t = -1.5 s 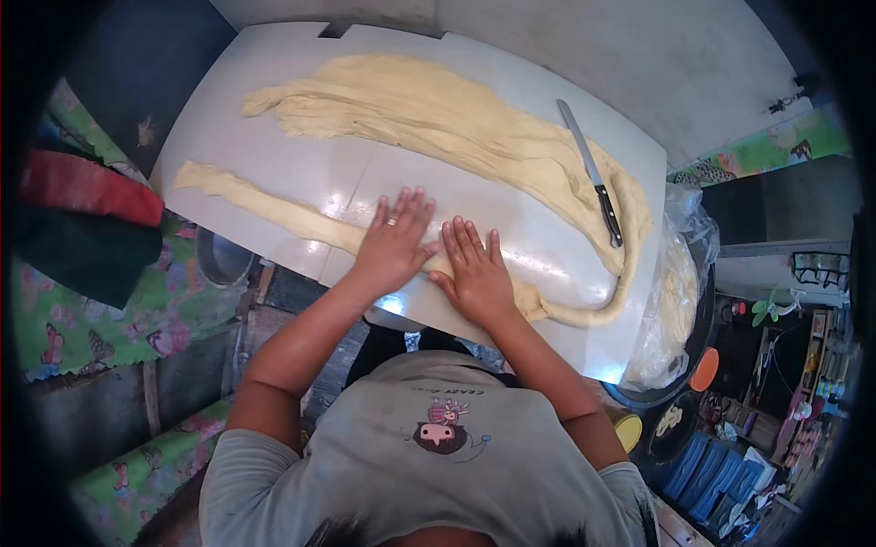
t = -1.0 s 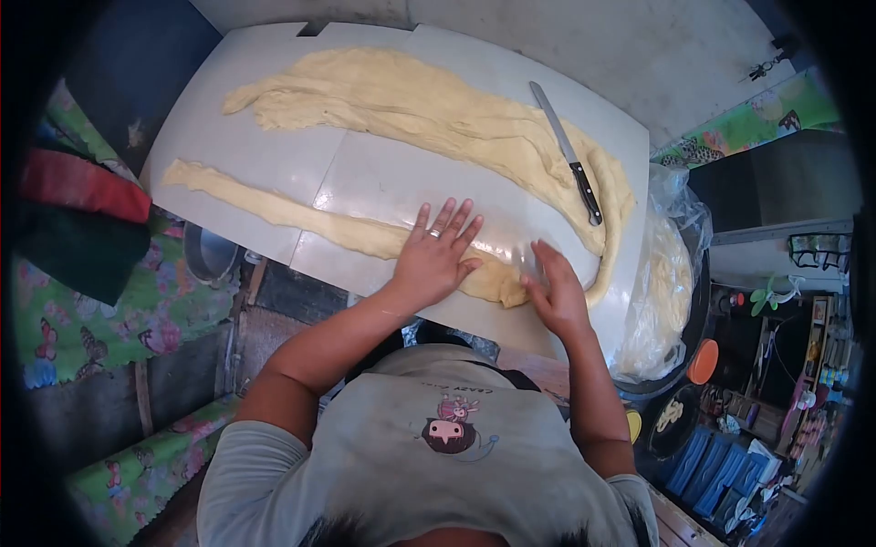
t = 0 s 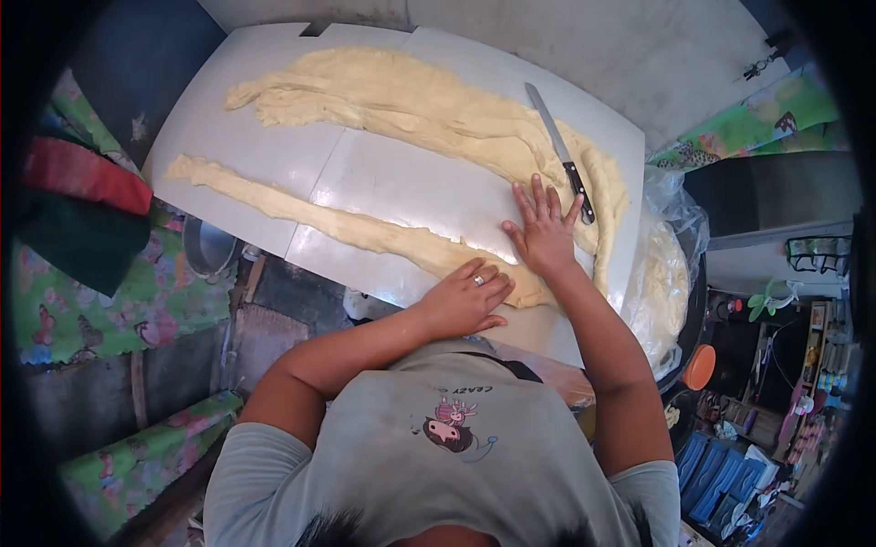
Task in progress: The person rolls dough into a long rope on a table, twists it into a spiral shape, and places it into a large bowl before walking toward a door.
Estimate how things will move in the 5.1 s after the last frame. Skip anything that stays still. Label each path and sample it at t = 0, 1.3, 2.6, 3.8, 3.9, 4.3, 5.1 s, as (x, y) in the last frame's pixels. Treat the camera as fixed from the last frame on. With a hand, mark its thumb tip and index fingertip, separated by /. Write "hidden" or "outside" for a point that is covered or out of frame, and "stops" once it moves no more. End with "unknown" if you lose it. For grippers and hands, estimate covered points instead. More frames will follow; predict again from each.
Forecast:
long narrow dough strip: (452, 258) (374, 235) (344, 222) (269, 199) (250, 197) (252, 196) (220, 190)
left hand: (504, 324)/(511, 283) (428, 283)/(424, 251) (340, 260)/(333, 227) (278, 247)/(278, 215) (260, 237)/(258, 205) (239, 215)/(234, 189) (211, 188)/(207, 172)
right hand: (504, 224)/(517, 186) (379, 197)/(386, 154) (308, 158)/(316, 119) (256, 138)/(261, 104) (243, 158)/(250, 123) (232, 143)/(233, 108) (203, 144)/(206, 115)

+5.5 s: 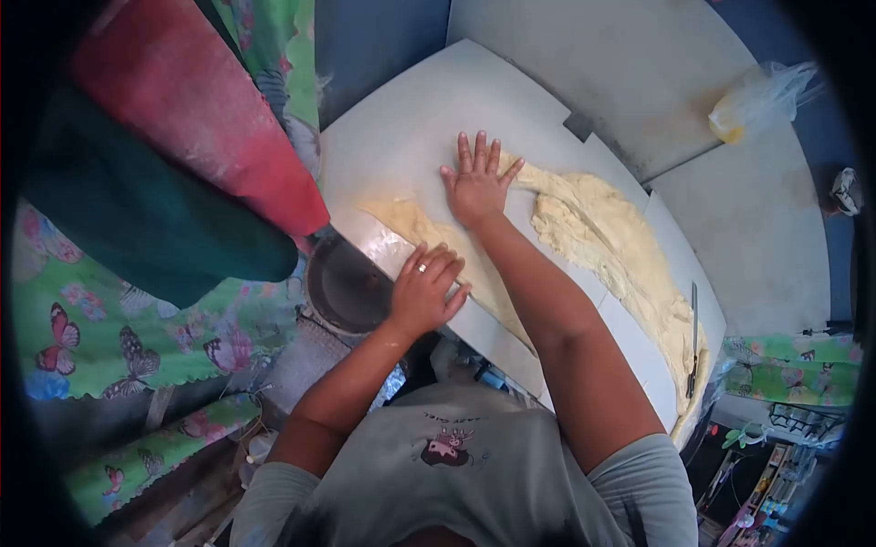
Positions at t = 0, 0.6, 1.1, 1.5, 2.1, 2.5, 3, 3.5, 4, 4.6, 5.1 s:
long narrow dough strip: (493, 294) (479, 281) (477, 293) (415, 241) (586, 369) (615, 393) (633, 418) (632, 414) (649, 420) (646, 429) (649, 419)
left hand: (467, 289)/(461, 265) (426, 252)/(408, 219) (426, 255)/(406, 228) (426, 254)/(409, 225) (468, 278)/(454, 240) (620, 441)/(634, 429) (640, 443)/(645, 436) (634, 440)/(645, 431) (635, 438)/(648, 427) (637, 435)/(638, 430) (646, 428)/(651, 419)
right hand: (437, 173)/(456, 137) (405, 144)/(420, 109) (344, 159)/(353, 121) (332, 159)/(343, 118) (627, 399)/(650, 376) (665, 427)/(672, 419) (654, 445)/(661, 438) (649, 438)/(654, 431) (650, 426)/(656, 411) (649, 437)/(654, 429) (641, 429)/(651, 412)

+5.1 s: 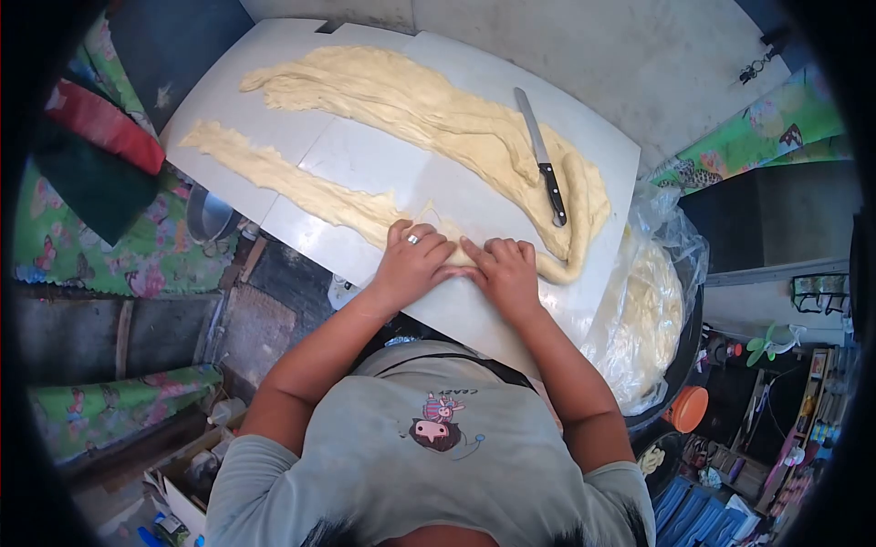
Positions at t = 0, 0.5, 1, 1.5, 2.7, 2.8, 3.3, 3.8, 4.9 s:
long narrow dough strip: (460, 254) (450, 246) (441, 246) (418, 234) (388, 214) (394, 212) (384, 231) (383, 209) (349, 208)
left hand: (457, 268)/(453, 250) (434, 262)/(436, 243) (418, 266)/(410, 257) (406, 254)/(404, 229) (359, 203)/(352, 188) (369, 206)/(372, 187) (364, 252)/(365, 231) (359, 220)/(364, 199) (330, 225)/(328, 203)
right hand: (463, 277)/(463, 243) (471, 260)/(462, 238) (467, 248)/(470, 229) (437, 245)/(429, 217) (438, 199)/(433, 171) (436, 196)/(430, 164) (407, 248)/(403, 224) (395, 214)/(390, 186) (369, 219)/(366, 190)

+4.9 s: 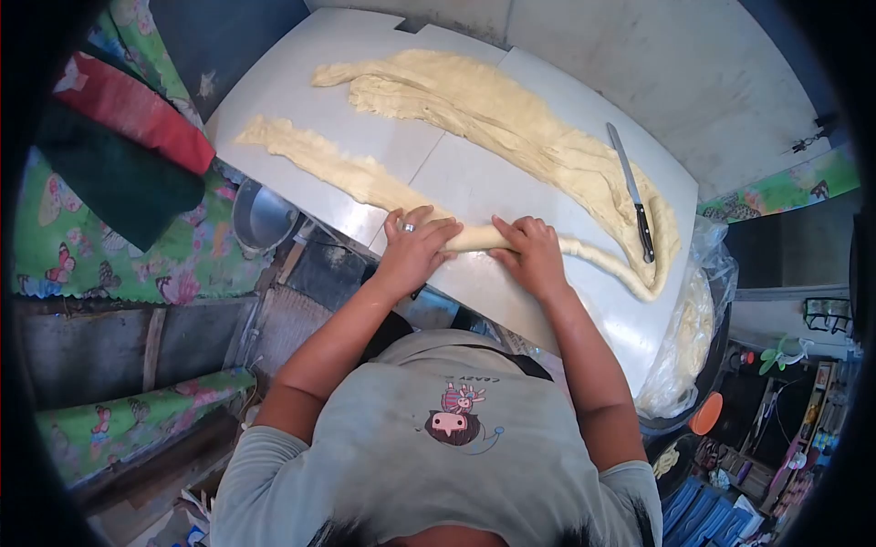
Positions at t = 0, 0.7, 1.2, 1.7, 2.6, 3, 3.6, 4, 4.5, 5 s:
long narrow dough strip: (478, 238) (457, 234) (450, 243) (438, 225) (432, 222) (423, 239) (413, 209) (421, 235) (410, 210) (415, 205)
left hand: (456, 254)/(455, 230) (427, 238)/(431, 220) (416, 260)/(411, 247) (412, 235)/(415, 214) (405, 229)/(414, 215) (407, 256)/(408, 236) (394, 226)/(398, 207) (385, 252)/(385, 237) (374, 206)/(381, 187) (383, 218)/(379, 201)
right hand: (497, 251)/(496, 221) (494, 249)/(476, 217) (483, 251)/(490, 231) (465, 231)/(446, 203) (446, 227)/(434, 196) (438, 254)/(436, 222) (435, 228)/(422, 195) (439, 252)/(442, 229) (434, 212)/(426, 194) (435, 219)/(433, 180)

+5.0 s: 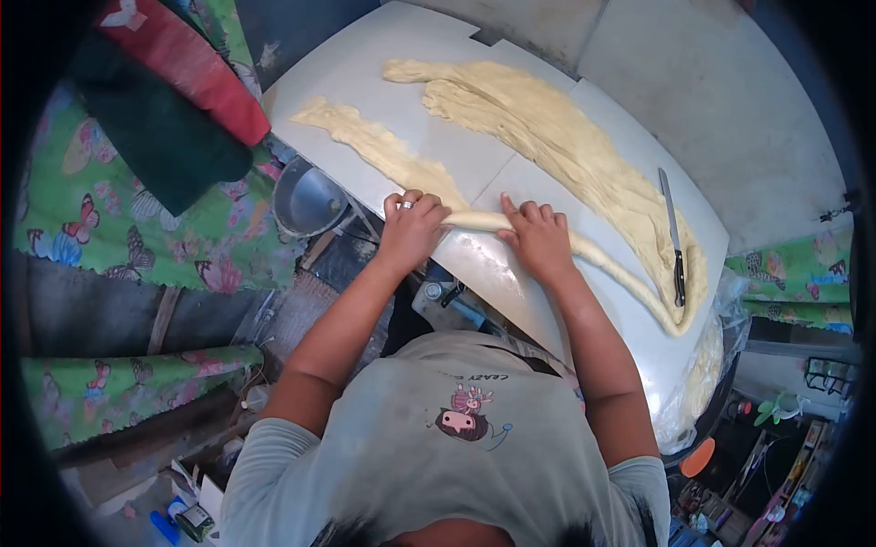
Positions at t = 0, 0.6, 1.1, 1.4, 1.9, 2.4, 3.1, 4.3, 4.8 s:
long narrow dough strip: (482, 222) (484, 241) (475, 221) (470, 223) (474, 234) (471, 225) (471, 224) (472, 211) (454, 194)
left hand: (448, 229)/(448, 212) (466, 251)/(466, 229) (464, 205)/(466, 193) (451, 242)/(456, 216) (448, 265)/(461, 242) (438, 260)/(461, 237) (448, 253)/(457, 233) (437, 216)/(430, 204) (439, 208)/(442, 186)
right hand: (498, 238)/(502, 200) (489, 256)/(493, 236) (493, 218)/(485, 200) (490, 242)/(481, 217) (467, 171)/(487, 142) (469, 156)/(494, 130) (477, 234)/(483, 209) (488, 217)/(492, 191) (472, 215)/(464, 182)

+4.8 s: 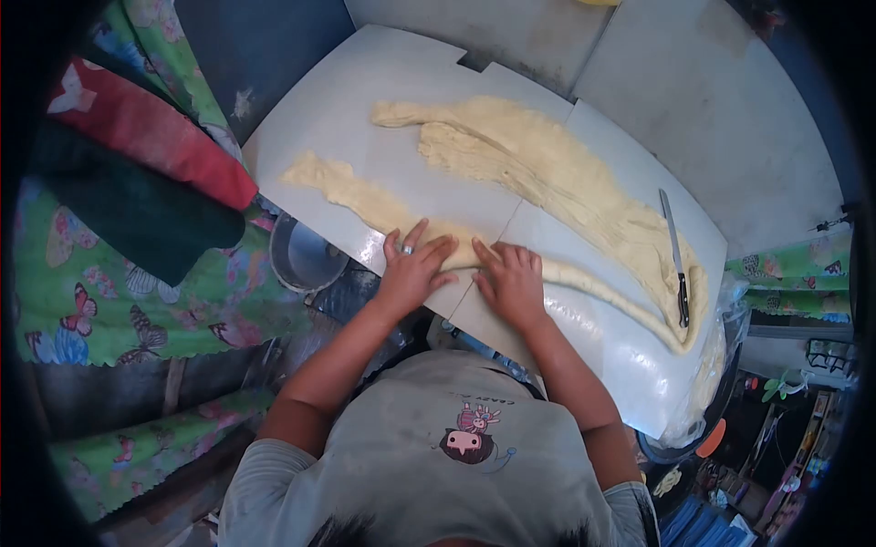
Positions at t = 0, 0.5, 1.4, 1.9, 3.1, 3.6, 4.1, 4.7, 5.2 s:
long narrow dough strip: (465, 256) (471, 243) (450, 234) (439, 248) (420, 214) (414, 220) (403, 207) (403, 216) (450, 209)
left hand: (451, 270)/(452, 248) (441, 231)/(443, 219) (423, 225)/(427, 206) (414, 268)/(415, 239) (376, 199)/(372, 189) (374, 233)/(372, 210) (368, 200)/(365, 186) (350, 224)/(345, 214) (349, 210)/(349, 191)
right hand: (485, 275)/(475, 245) (496, 239)/(490, 212) (472, 226)/(475, 201) (447, 268)/(453, 243) (439, 203)/(455, 193) (424, 243)/(427, 216) (424, 217)/(410, 194) (409, 232)/(415, 209) (384, 211)/(380, 179)

